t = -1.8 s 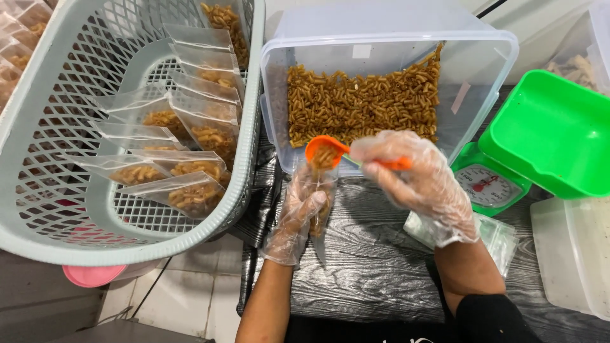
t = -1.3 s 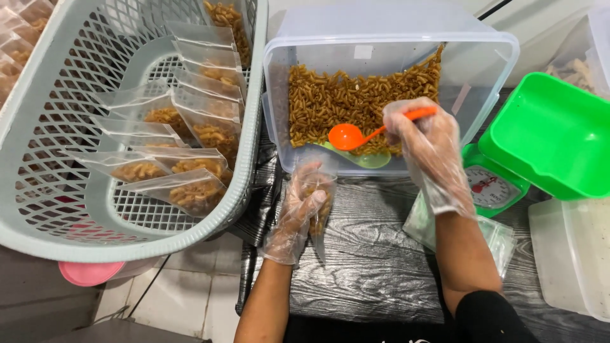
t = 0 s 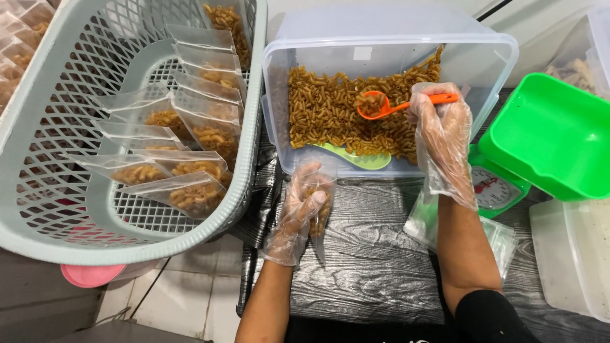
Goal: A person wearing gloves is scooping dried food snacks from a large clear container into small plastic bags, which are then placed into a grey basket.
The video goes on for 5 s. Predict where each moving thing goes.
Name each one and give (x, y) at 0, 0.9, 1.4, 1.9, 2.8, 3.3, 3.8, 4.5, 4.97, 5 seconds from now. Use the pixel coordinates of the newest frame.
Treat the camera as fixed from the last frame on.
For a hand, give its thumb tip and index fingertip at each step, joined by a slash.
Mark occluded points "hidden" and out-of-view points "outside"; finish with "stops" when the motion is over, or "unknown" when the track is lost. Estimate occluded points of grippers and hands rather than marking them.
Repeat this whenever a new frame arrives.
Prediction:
orange plastic scoop: (396, 107) (349, 157) (329, 143) (358, 117) (356, 137) (371, 131) (373, 124) (406, 94) (380, 120) (376, 125)
right hand: (415, 95)/(416, 96) (368, 168)/(354, 161) (353, 123)/(354, 124) (380, 106)/(385, 105) (372, 141)/(368, 131) (384, 135)/(380, 126) (398, 102)/(399, 102) (421, 86)/(423, 86) (401, 114)/(407, 110) (396, 122)/(399, 116)

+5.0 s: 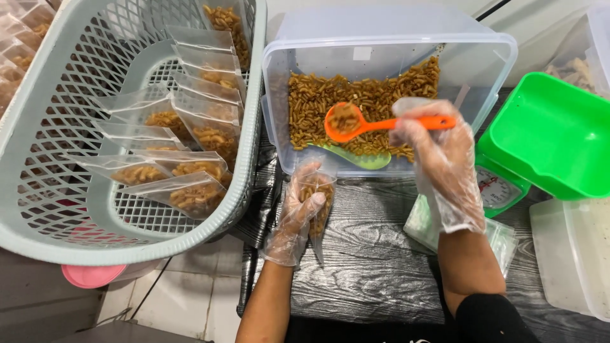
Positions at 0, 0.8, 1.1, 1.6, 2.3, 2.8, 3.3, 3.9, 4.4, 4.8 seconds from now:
orange plastic scoop: (376, 125) (364, 132) (346, 137) (391, 103) (363, 128) (356, 136) (352, 136) (363, 111) (370, 110) (335, 168)
left hand: (324, 195)/(320, 163) (324, 196)/(320, 163) (322, 195)/(317, 161) (326, 198)/(321, 165) (319, 196)/(313, 160) (313, 198)/(312, 162) (300, 193)/(313, 161) (303, 193)/(315, 161) (315, 197)/(314, 160) (320, 200)/(314, 162)
right hand: (395, 121)/(398, 116) (375, 114)/(379, 116) (364, 117)/(369, 118) (411, 91)/(420, 92) (382, 138)/(381, 125) (371, 156)/(363, 143) (371, 114)/(376, 116) (385, 101)/(392, 99) (392, 107)/(397, 101) (361, 196)/(339, 177)

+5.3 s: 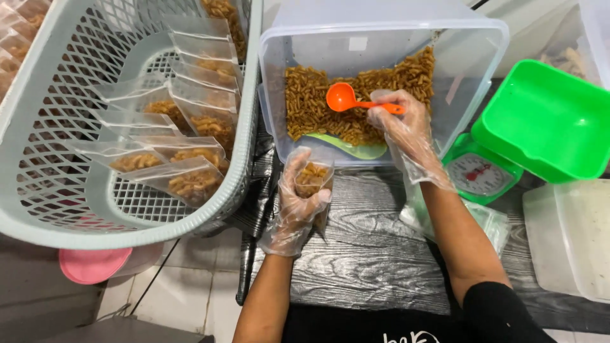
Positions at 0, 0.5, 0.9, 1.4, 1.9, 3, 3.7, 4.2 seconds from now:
orange plastic scoop: (360, 104) (361, 130) (366, 126) stops
small clear bag filled with snacks: (314, 185) (339, 193) (343, 200) (375, 180) (384, 177) (378, 200) (376, 189) (599, 108)
left hand: (330, 197)/(309, 151) (363, 207)/(332, 161) (370, 223)/(341, 165) (337, 195)/(329, 186) (344, 193)/(340, 191) (349, 206)/(343, 171) (394, 214)/(385, 184) (594, 141)/(601, 79)
right hand: (368, 115)/(372, 102) (373, 159)/(374, 146) (351, 204)/(358, 202) (414, 175)/(417, 179) (422, 164)/(424, 173) (385, 197)/(384, 202) (386, 201)/(397, 198) outside

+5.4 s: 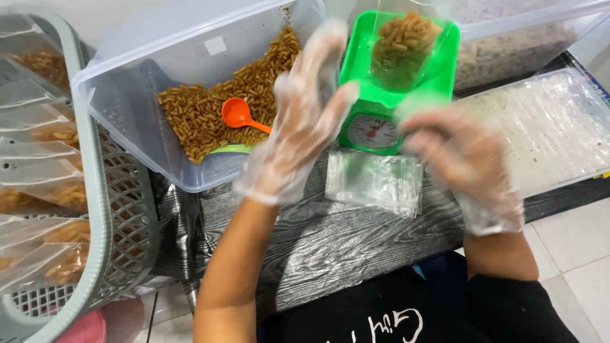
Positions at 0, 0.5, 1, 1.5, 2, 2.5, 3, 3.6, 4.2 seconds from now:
small clear bag filled with snacks: (404, 46) (404, 46) (404, 46) (404, 43) (404, 20) (272, 174) (267, 181) (267, 192) (281, 190)
left hand: (358, 88)/(340, 37) (304, 181)/(303, 178) (304, 182)/(302, 177) (297, 165)/(298, 156) (290, 153)/(291, 143) (249, 174)/(246, 151) (242, 180)/(255, 167) (239, 181)/(253, 180) (282, 203)/(279, 175)
right hand: (413, 133)/(405, 124) (311, 213)/(304, 208) (317, 205)/(312, 205) outside outside (273, 154)/(274, 155) (273, 168)/(271, 165) (271, 184)/(275, 182) (286, 178)/(288, 180)

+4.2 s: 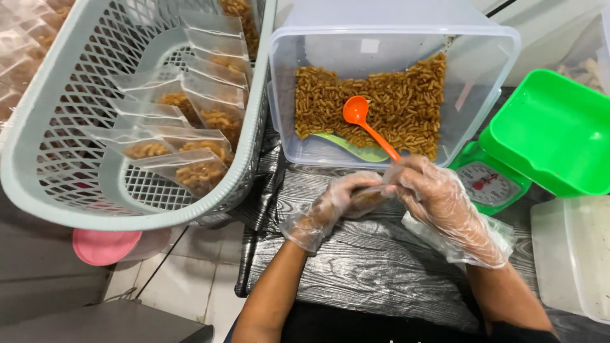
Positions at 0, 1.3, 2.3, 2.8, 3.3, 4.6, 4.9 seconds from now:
small clear bag filled with snacks: (370, 196) (156, 48) hidden hidden hidden (165, 55) (165, 55)
small clear zip bag: hidden hidden hidden (440, 223) (436, 221) (362, 189) (351, 185)
left hand: (374, 208)/(381, 182) (117, 31)/outside unknown
right hand: (392, 188)/(392, 190) outside (396, 155)/(385, 146) (455, 242)/(458, 221) (456, 239)/(462, 220) (384, 178)/(379, 165) (370, 187)/(363, 174)

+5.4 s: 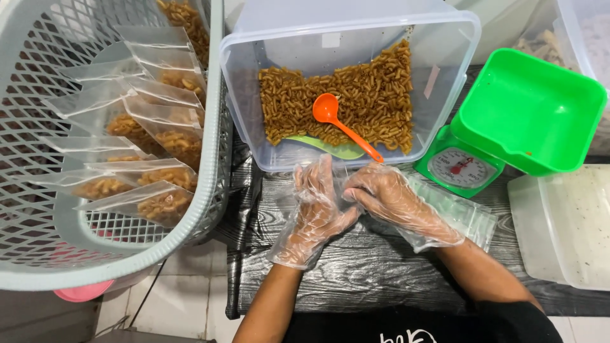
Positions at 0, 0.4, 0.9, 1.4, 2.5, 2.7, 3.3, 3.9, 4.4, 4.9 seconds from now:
orange plastic scoop: (342, 127) (342, 127) (342, 127) (340, 125) (388, 130) (394, 125) (366, 104) (330, 140) (337, 133) (340, 129)
small clear zip bag: (335, 189) (343, 183) (346, 185) (326, 189) (326, 187) (326, 187) (318, 187) (299, 176) stops
left hand: (358, 206)/(328, 157) (348, 202)/(325, 151) (358, 209)/(336, 156) (346, 190)/(319, 156) (344, 190)/(319, 155) (344, 191)/(319, 155) (339, 184)/(308, 153) (318, 175)/(283, 147) stops
right hand: (348, 192)/(346, 189) (358, 172)/(358, 173) (360, 174)/(360, 177) (352, 160)/(352, 146) (386, 114)/(392, 119) (397, 106)/(403, 111) (365, 108)/(368, 105) (340, 151)/(337, 144) (354, 157)/(341, 146) (361, 117)/(364, 117)

